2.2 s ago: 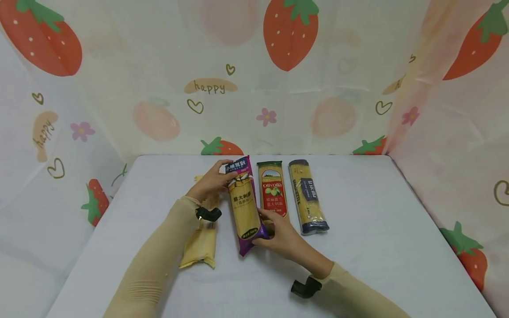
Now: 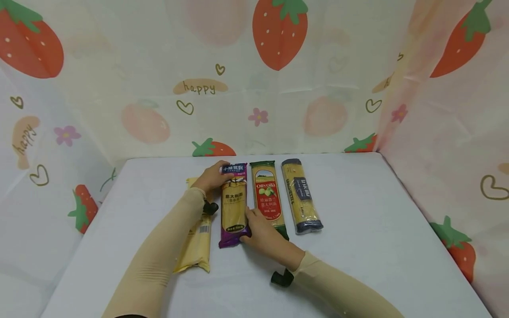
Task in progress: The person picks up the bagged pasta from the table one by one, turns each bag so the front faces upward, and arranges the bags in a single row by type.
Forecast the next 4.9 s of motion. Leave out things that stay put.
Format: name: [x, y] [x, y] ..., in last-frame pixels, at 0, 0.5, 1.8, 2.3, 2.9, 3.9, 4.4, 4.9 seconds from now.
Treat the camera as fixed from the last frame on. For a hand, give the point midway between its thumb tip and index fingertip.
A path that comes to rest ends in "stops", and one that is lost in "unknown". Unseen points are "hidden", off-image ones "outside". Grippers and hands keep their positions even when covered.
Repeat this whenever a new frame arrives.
yellow pasta bag: [196, 230] [196, 230] [195, 223] [195, 223] [195, 224] [195, 227] [196, 229] [206, 222]
left hand: [231, 168] [226, 169] [202, 179] [203, 181] [203, 182] [202, 182] [200, 182] [203, 171]
right hand: [240, 218] [237, 222] [204, 235] [198, 238] [196, 238] [199, 241] [200, 243] [211, 235]

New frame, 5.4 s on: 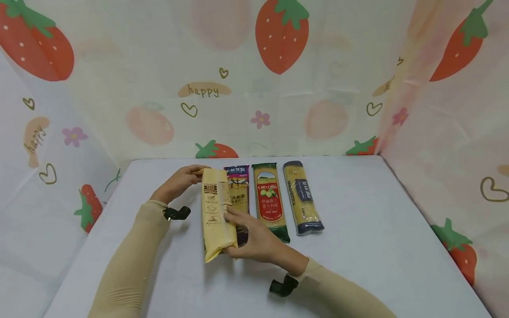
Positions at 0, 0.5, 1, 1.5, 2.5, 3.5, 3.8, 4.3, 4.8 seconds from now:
yellow pasta bag: [218, 213] [217, 206] [215, 206] [212, 207] [213, 207] [213, 206] [211, 205] [205, 207] [202, 207]
left hand: [206, 172] [208, 170] [207, 169] [205, 170] [204, 170] [199, 171] [196, 172] [194, 171] [198, 172]
right hand: [223, 226] [223, 222] [219, 220] [216, 220] [218, 220] [218, 218] [219, 218] [214, 222] [209, 222]

